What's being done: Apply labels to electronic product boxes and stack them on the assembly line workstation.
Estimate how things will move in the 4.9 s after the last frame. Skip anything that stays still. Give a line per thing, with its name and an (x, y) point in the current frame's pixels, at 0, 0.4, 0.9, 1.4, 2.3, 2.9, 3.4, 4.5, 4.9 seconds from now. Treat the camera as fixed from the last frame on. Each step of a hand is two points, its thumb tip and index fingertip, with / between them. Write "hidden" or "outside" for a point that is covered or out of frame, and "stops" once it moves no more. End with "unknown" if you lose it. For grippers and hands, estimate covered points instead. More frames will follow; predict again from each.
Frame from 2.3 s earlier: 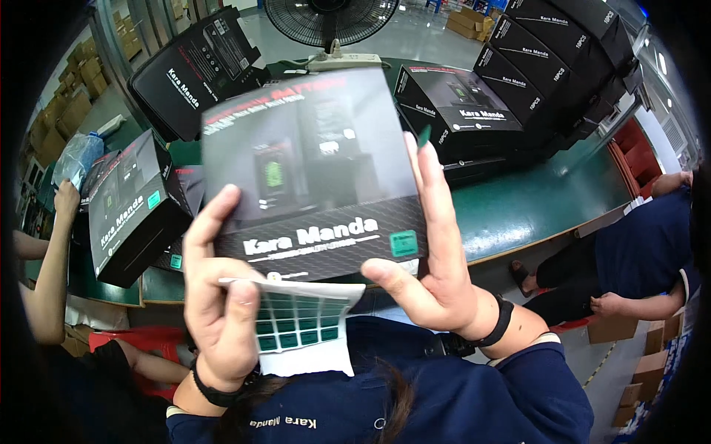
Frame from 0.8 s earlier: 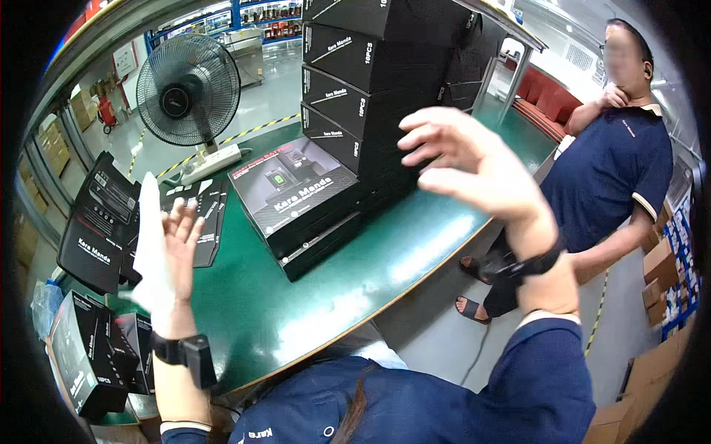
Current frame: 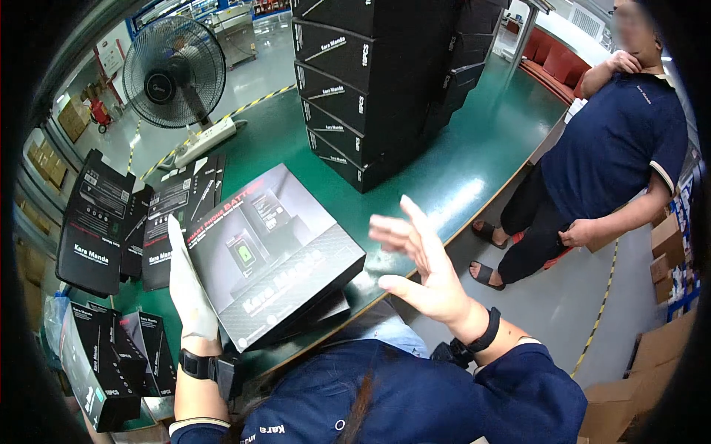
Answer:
sheet of green labels: (187, 283) (228, 345) (229, 352) (229, 354) (229, 354) (228, 347) (263, 375) (299, 379) (274, 396)
black Kara Manda battery box: (272, 255) (246, 240) (241, 243) (245, 243) (248, 241) stops
small green label: hidden (316, 193) (305, 251) stops
small green label: hidden hidden hidden hidden hidden (184, 328) (231, 339) (256, 344) (337, 299)
left hand: (171, 236)/(191, 217) (161, 298)/(185, 291) (172, 306)/(192, 305) (172, 307)/(194, 308) (173, 308)/(195, 306) (173, 327)/(184, 326) (221, 351)/(230, 341) (247, 341)/(262, 347) (231, 351)/(240, 360)
right hand: (379, 284)/(391, 210) (297, 285)/(323, 200) (305, 238)/(313, 233) (298, 245)/(313, 238) (298, 243)/(311, 235) (316, 228)/(316, 173) (271, 332)/(246, 309) (279, 338)/(268, 333) (339, 294)/(342, 289)

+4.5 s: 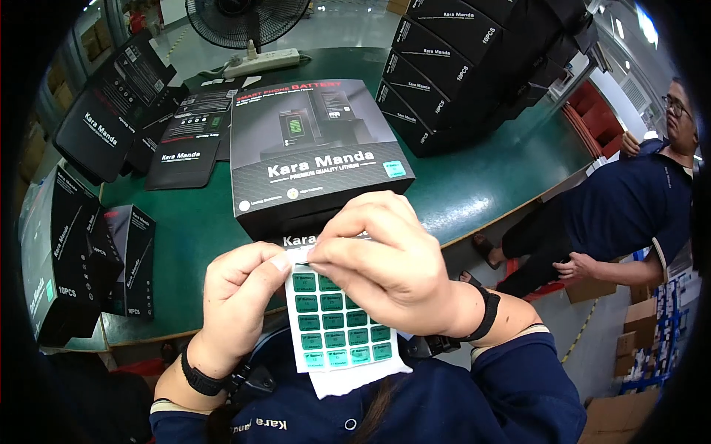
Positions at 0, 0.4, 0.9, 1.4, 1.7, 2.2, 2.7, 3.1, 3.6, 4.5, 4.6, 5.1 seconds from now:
sheet of green labels: (339, 320) (287, 341) (291, 341) (291, 341) (292, 340) (283, 342) (259, 297) (293, 255) (149, 393) (52, 333) hidden hidden
black Kara Manda battery box: (317, 150) (317, 150) (317, 150) (317, 150) (317, 150) (317, 150) (320, 152) (354, 173) (230, 218) (77, 244) stops
black Kara Manda battery box: (306, 236) (306, 236) (306, 236) (306, 236) (306, 236) (330, 240) (339, 243) (280, 229) (230, 319) (107, 278) (112, 266) (112, 266)
small green label: (393, 169) (393, 169) (393, 169) (393, 169) (393, 169) (393, 169) (399, 185) (436, 223) (324, 252) hidden hidden hidden
small green label: (304, 262) (395, 240) (386, 248) (386, 246) (384, 244) (385, 245) (388, 245) hidden hidden hidden hidden hidden
left hand: (280, 261)/(295, 274) (250, 272)/(255, 287) (255, 275)/(258, 291) (255, 275)/(256, 291) (255, 276)/(258, 291) (243, 273)/(247, 290) (212, 211)/(238, 174) (257, 213)/(261, 192) (98, 339)/(119, 334) unknown
right hand: (333, 262)/(330, 249) (402, 233)/(402, 230) (390, 236)/(394, 237) (391, 234)/(395, 237) (391, 246)/(395, 228) (387, 223)/(393, 224) (424, 190)/(407, 157) (453, 179)/(399, 170) (313, 190)/(275, 208) (106, 236)/(122, 236) (124, 247)/(139, 239) (539, 79)/(520, 76)

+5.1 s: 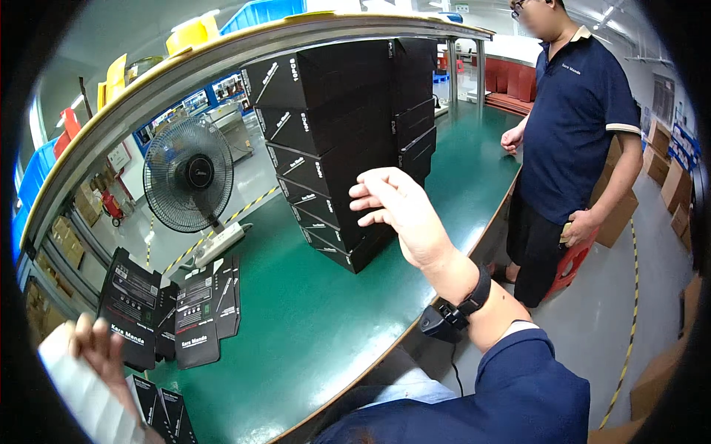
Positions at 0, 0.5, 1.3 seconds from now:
sheet of green labels: (87, 397) (239, 122) (161, 364)
black Kara Manda battery box: (317, 75) (321, 81) (239, 283)
left hand: (65, 339)/(80, 349) (232, 96)/(242, 105) (155, 344)/(161, 313)
right hand: (369, 177)/(362, 181) (365, 57)/(364, 105) (281, 340)/(302, 261)

